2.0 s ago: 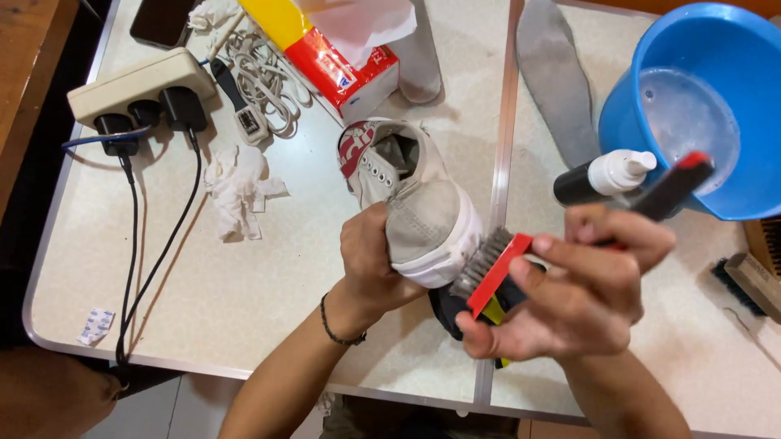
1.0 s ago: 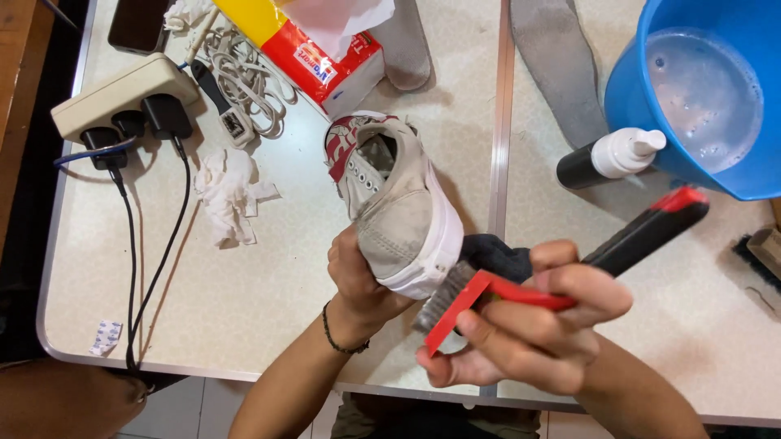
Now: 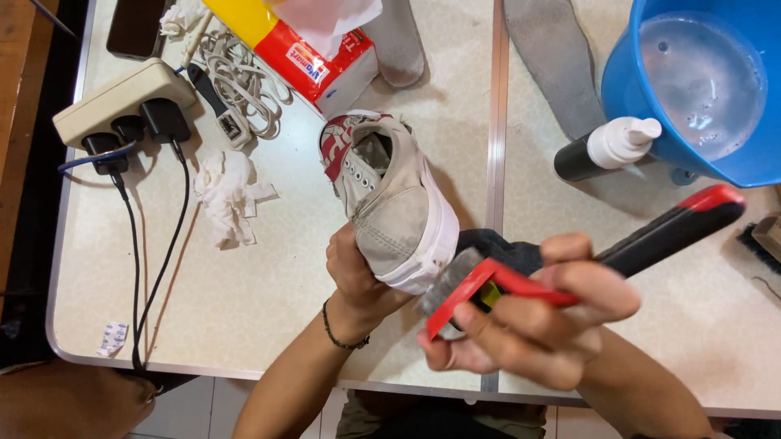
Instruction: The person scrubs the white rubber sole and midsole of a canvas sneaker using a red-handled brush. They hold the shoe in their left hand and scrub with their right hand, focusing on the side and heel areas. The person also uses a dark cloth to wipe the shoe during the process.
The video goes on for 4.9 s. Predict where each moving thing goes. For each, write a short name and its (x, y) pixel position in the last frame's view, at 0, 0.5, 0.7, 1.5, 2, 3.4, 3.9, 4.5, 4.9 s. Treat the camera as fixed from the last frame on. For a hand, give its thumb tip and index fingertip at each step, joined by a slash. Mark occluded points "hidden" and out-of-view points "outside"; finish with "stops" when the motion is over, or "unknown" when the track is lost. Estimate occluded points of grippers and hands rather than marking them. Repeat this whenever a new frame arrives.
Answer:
red and black handled brush: (569, 288) (564, 290) (592, 258) (574, 277) (555, 292) (579, 283) (609, 279) (598, 245) (568, 300)
left hand: (430, 261)/(369, 228) (430, 257)/(370, 223) (433, 259)/(371, 226) (434, 258)/(370, 225) (430, 259)/(371, 233) (438, 263)/(373, 229) (441, 266)/(382, 238) stops
right hand: (425, 332)/(470, 299) (418, 340)/(458, 309) (433, 319)/(472, 293) (437, 339)/(473, 301) (434, 350)/(467, 313) (444, 342)/(474, 299) (455, 339)/(489, 294) (451, 337)/(488, 293) (440, 344)/(475, 317)

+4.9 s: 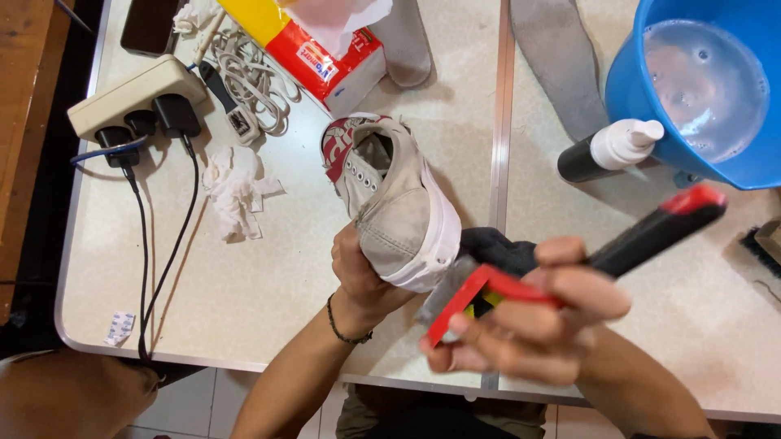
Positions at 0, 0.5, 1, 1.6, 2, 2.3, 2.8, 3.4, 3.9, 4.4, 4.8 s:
beige canvas sneaker with red toe: (393, 202) (386, 202) (394, 204) (392, 205) (394, 207) (394, 205) (390, 205) (394, 205) (393, 210) (374, 209) (372, 205)
red and black handled brush: (559, 285) (572, 193) (489, 182) (478, 228) (478, 228) (478, 228) (478, 228) (478, 228) (478, 228) (466, 244) (473, 261)
dark grey and yellow cloth: (497, 261) (497, 261) (497, 261) (501, 334) (522, 264) (463, 379) (475, 333) (456, 334) (473, 319) (454, 316) (454, 316)
left hand: (435, 256)/(377, 232) (426, 252)/(360, 230) (437, 254)/(375, 233) (436, 257)/(363, 225) (442, 260)/(379, 232) (436, 258)/(375, 233) (438, 263)/(369, 228) (435, 264)/(379, 238) (424, 269)/(416, 201) (417, 253)/(390, 195) (405, 232)/(375, 195)
right hand: (436, 336)/(471, 309) (488, 258)/(528, 216) (433, 215)/(451, 198) (486, 301)/(476, 272) (535, 280)/(545, 222) (493, 370)/(455, 356) (510, 331)/(458, 304) (485, 351)/(441, 318) (498, 293)/(473, 253) (474, 236)/(469, 241) (525, 347)/(513, 240)

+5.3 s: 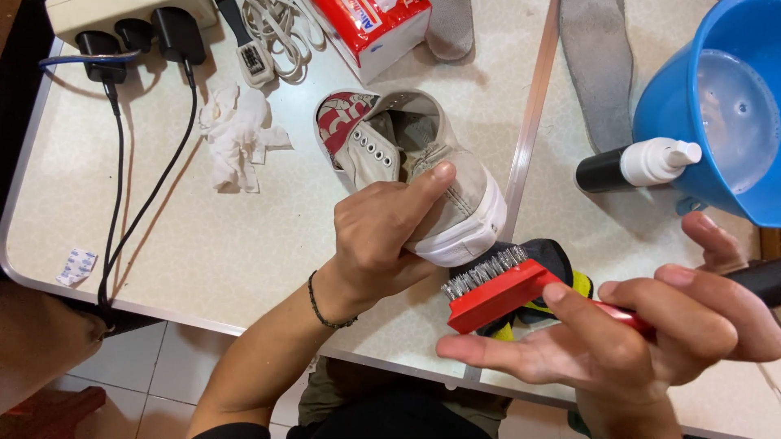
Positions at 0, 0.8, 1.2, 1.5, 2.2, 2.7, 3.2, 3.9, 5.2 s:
red and black handled brush: (610, 312) (595, 286) (601, 290) (621, 287) (633, 269) (642, 271) (631, 270) (625, 262) (651, 269)
left hand: (451, 219)/(442, 173) (463, 231)/(452, 179) (472, 223)/(444, 176) (479, 232)/(441, 176) (472, 227)/(443, 176) (468, 226)/(439, 175) (468, 230)/(439, 179) (459, 221)/(444, 183) (462, 216)/(442, 170)
right hand: (428, 325)/(555, 287) (462, 308)/(543, 265) (431, 323)/(507, 279) (447, 315)/(516, 265) (459, 312)/(533, 254) (459, 305)/(531, 250) (457, 301)/(530, 254) (475, 318)/(563, 283) (471, 304)/(549, 262)

